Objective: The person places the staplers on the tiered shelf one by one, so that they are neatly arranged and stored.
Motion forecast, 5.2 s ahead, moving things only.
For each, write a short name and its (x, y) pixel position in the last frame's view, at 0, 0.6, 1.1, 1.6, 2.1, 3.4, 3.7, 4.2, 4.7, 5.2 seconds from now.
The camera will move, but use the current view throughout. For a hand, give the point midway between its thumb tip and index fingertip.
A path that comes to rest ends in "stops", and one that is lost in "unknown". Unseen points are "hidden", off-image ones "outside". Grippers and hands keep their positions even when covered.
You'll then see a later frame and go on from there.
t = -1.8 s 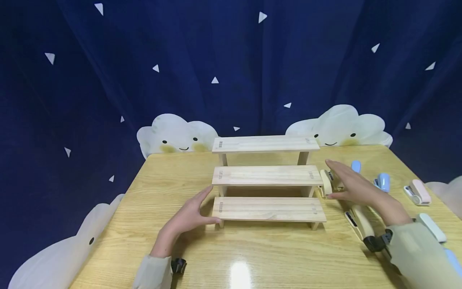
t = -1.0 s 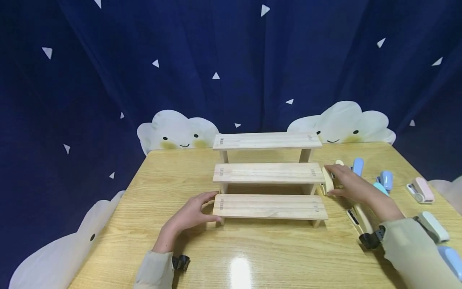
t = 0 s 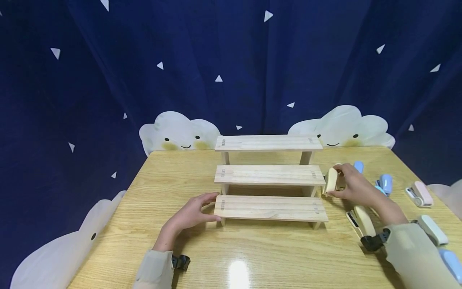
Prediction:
cream stapler: (330, 181) (339, 173) (346, 159) (338, 145) (311, 137) (252, 134) (243, 134) (235, 134) stops
right hand: (332, 182) (344, 173) (351, 160) (343, 147) (317, 138) (254, 134) (245, 134) (237, 134) (233, 135) (238, 133)

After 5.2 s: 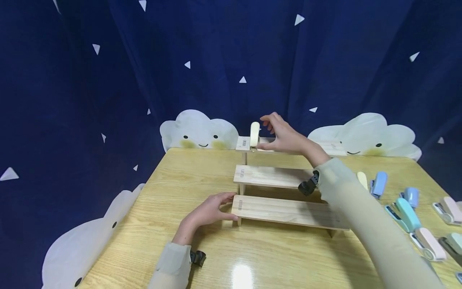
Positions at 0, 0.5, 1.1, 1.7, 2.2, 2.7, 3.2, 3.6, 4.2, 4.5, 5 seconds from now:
cream stapler: (385, 235) (385, 235) (385, 235) (385, 235) (385, 235) (387, 234) (388, 234) (386, 232) (384, 212) (380, 199) (361, 173)
right hand: (260, 134) (289, 137) (337, 162) (375, 198) (385, 221) (387, 231) (388, 233) (388, 232) (390, 214) (387, 202) (368, 176)

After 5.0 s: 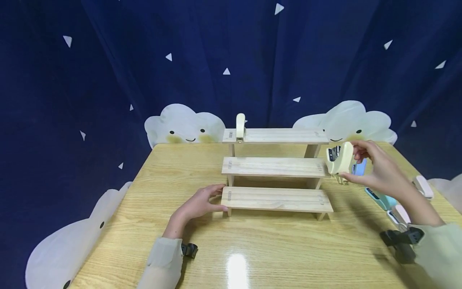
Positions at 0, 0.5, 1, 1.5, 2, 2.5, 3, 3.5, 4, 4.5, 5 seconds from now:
cream stapler: (341, 158) (309, 138) (283, 130) (270, 128) (263, 128) stops
right hand: (348, 161) (315, 139) (288, 131) (274, 128) (266, 127) (262, 127) (262, 127) (282, 121) (319, 125) (342, 144) (346, 164)

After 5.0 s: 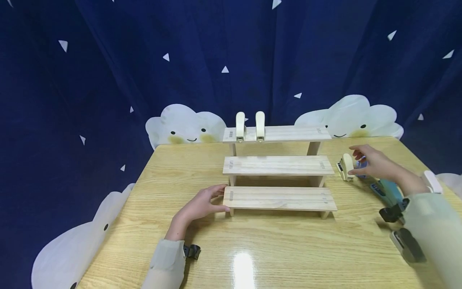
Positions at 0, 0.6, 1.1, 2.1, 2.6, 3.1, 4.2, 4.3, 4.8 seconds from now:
cream stapler: (346, 167) (346, 166) (346, 168) (358, 139) (342, 122) (310, 122) (287, 125) stops
right hand: (349, 160) (347, 166) (348, 168) (363, 139) (348, 124) (317, 122) (290, 125) (290, 125) (293, 123)

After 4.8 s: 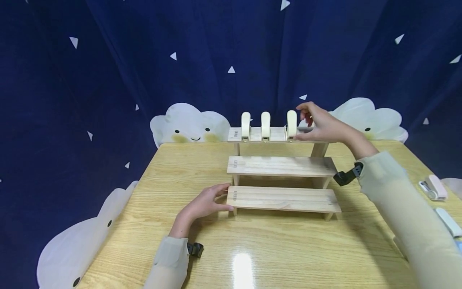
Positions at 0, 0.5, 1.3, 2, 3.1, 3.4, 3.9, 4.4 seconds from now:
blue stapler: (368, 167) (368, 167) (368, 167) (368, 167) (365, 167) (363, 161) (360, 138) (342, 126)
right hand: (298, 124) (327, 125) (365, 148) (371, 164) (367, 167) (368, 160) (366, 138) (348, 126)

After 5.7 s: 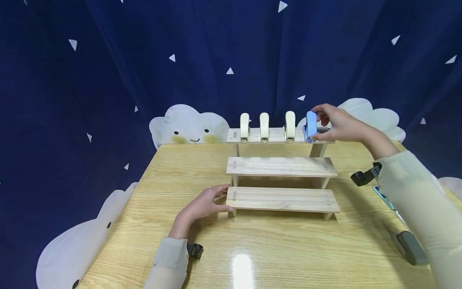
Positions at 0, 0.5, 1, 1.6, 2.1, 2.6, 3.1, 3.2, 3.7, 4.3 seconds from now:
teal stapler: (383, 197) (383, 197) (383, 197) (383, 197) (383, 197) (390, 192) (389, 193) (388, 192) (387, 189) (372, 175)
right hand: (314, 125) (316, 124) (346, 133) (380, 162) (389, 183) (389, 189) (389, 192) (389, 192) (390, 188) (378, 176)

